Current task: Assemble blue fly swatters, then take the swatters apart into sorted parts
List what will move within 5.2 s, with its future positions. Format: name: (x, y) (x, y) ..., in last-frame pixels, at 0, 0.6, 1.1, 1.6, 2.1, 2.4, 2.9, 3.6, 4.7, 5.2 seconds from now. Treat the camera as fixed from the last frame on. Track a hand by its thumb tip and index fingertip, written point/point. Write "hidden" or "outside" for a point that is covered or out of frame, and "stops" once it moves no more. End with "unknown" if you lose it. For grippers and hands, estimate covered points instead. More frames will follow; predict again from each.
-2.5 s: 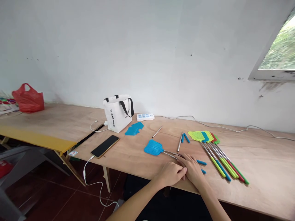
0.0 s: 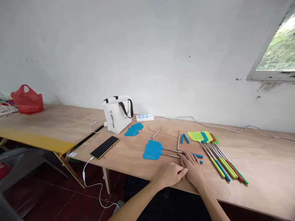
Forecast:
blue fly swatter: (171, 156) (172, 156) (172, 156) (172, 156) (171, 157) (170, 157) (175, 150) (203, 154) stops
blue fly swatter: (174, 151) (174, 151) (174, 151) (174, 151) (172, 155) (171, 155) (177, 147) (205, 152) stops
left hand: (187, 170)/(183, 180) (180, 162)/(178, 168) (179, 163)/(177, 167) (180, 164)/(178, 167) (180, 164)/(178, 167) (180, 164)/(178, 167) (180, 164)/(178, 168) (181, 165)/(177, 170) (179, 162)/(177, 169) (164, 140)/(160, 134)
right hand: (184, 162)/(178, 154) (181, 161)/(177, 160) (181, 162)/(176, 162) (181, 161)/(177, 161) (182, 161)/(176, 158) (183, 162)/(175, 160) (186, 156)/(182, 155) (207, 160)/(204, 152) (187, 160)/(184, 153) (186, 160)/(184, 152)

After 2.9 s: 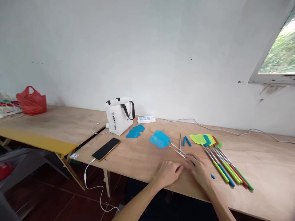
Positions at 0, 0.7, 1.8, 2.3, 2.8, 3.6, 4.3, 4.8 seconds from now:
blue fly swatter: (177, 152) (206, 157) stops
blue fly swatter: (179, 150) (208, 156) stops
telescopic metal rod: (159, 135) (159, 135) (159, 135) (159, 134) (177, 139) (180, 141) (167, 141) (164, 140)
telescopic metal rod: (180, 142) (180, 142) (180, 142) (180, 142) (180, 142) (182, 141) (169, 142) (166, 142)
left hand: (183, 167)/(181, 171) (183, 168)/(179, 174) (181, 165)/(179, 172) (165, 142)/(161, 136) (184, 150)/(181, 145) (182, 150)/(186, 150) (179, 147)/(179, 145) (173, 143)/(173, 142)
right hand: (188, 159)/(184, 157) (209, 163)/(207, 155) (189, 163)/(186, 155) (189, 163)/(186, 155) (188, 163)/(186, 155) (189, 162)/(186, 153) (182, 149)/(181, 144) (183, 149)/(181, 143)

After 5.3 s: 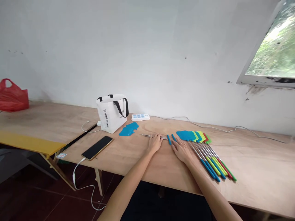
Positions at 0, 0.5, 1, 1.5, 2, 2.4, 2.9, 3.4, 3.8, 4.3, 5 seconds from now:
telescopic metal rod: (154, 136) (153, 137) (153, 140) (153, 140) (153, 141) (156, 140) stops
blue handle grip: (169, 140) (170, 138) (171, 137) (171, 139) (172, 138) (172, 138) (172, 138) (172, 138) (172, 138) (175, 136) (176, 136)
blue handle grip: (174, 139) (172, 137) (174, 138) (174, 138) (177, 134) (180, 135) (174, 137) (171, 138) (166, 139) stops
left hand: (161, 138)/(162, 138) (160, 138)/(162, 138) (161, 138)/(158, 139) (161, 139)/(159, 139) (163, 140)/(159, 140) (164, 138)/(162, 140) (166, 139)/(164, 141) (167, 141)/(166, 141) (166, 141)/(165, 140) (162, 140)/(163, 142) (164, 139)/(164, 140)
right hand: (173, 145)/(171, 138) (171, 142)/(168, 136) (175, 141)/(173, 138) (176, 141)/(174, 141) (179, 136)/(179, 135) (186, 134)/(185, 135) (179, 134)/(178, 136) (175, 136)/(173, 138) (171, 137)/(170, 138) (177, 142)/(176, 140) (181, 136)/(180, 135)

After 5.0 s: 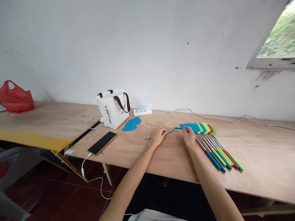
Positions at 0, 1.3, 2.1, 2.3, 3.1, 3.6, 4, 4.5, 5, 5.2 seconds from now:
telescopic metal rod: (158, 136) (158, 136) (158, 136) (158, 136) (152, 128) (158, 132) (159, 132) (159, 133) (159, 130) (158, 130)
blue handle grip: (179, 128) (173, 132) (173, 133) (172, 134) (170, 137) (171, 136) stops
blue handle grip: (169, 131) (170, 132) (170, 131) (170, 131) (165, 127) (171, 131) stops
left hand: (167, 132)/(167, 133) (169, 135)/(170, 132) (169, 136)/(170, 134) (170, 136)/(170, 134) (163, 133)/(163, 131) (166, 133)/(167, 134) (166, 136)/(169, 134) (166, 136)/(170, 135) (160, 133)/(163, 131) (154, 129)/(156, 129)
right hand: (184, 128)/(183, 128) (177, 129)/(176, 129) (178, 131)/(176, 132) (177, 131)/(175, 132) (175, 132)/(174, 131) (175, 132)/(174, 131) stops

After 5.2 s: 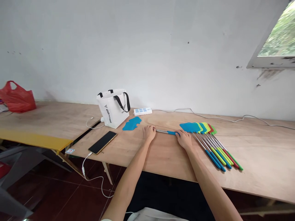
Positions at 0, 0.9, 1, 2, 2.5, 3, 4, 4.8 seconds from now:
telescopic metal rod: (158, 130) (158, 131) (158, 130) (158, 132) (160, 134) (160, 135) (163, 129) (166, 129)
telescopic metal rod: (158, 131) (158, 133) (158, 132) (158, 133) (160, 135) (160, 136) (164, 136) (164, 136)
blue handle grip: (172, 133) (173, 134) (173, 134) (173, 136) (174, 137) (176, 138) stops
blue handle grip: (173, 132) (173, 132) (174, 132) (172, 134) (174, 135) (176, 136) (178, 133) (180, 134)
blue mesh swatter head: (135, 121) (135, 121) (135, 121) (137, 123) (140, 129) (141, 128) (144, 130) (147, 125)
blue mesh swatter head: (129, 126) (129, 126) (129, 126) (129, 128) (133, 134) (134, 133) (133, 136) (138, 137)
left hand: (154, 129)/(156, 129) (150, 127)/(151, 127) (149, 128)/(151, 127) (140, 126)/(139, 126) (145, 129)/(144, 129) (147, 126)/(147, 129) (149, 130)/(140, 127) (150, 129)/(142, 122)
right hand: (177, 133)/(175, 132) (175, 135)/(178, 130) (175, 135)/(178, 131) (171, 136)/(169, 132) (173, 136)/(170, 134) (173, 137)/(171, 135) (177, 136)/(172, 132) (177, 134)/(175, 134)

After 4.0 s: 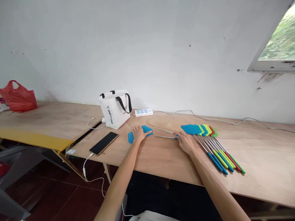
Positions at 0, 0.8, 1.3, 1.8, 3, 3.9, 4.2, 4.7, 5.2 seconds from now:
telescopic metal rod: (164, 130) (167, 131) (169, 130) (169, 129) (169, 130) (177, 137) stops
blue handle grip: (180, 135) (182, 136) (182, 136) (182, 135) hidden (199, 143) (199, 144) (200, 144) (200, 147)
blue mesh swatter head: (146, 131) (148, 126) (150, 124) (151, 125) (151, 126) (159, 130) stops
left hand: (150, 131)/(141, 128) (151, 130)/(144, 123) (150, 122)/(150, 127) (150, 123)/(151, 126) (150, 124)/(151, 127) (159, 131)/(156, 134) unknown
right hand: (178, 137)/(173, 134) (178, 136)/(176, 135) (180, 135)/(177, 135) (180, 135)/(177, 135) (181, 135)/(177, 133) (176, 137)/(174, 138) stops

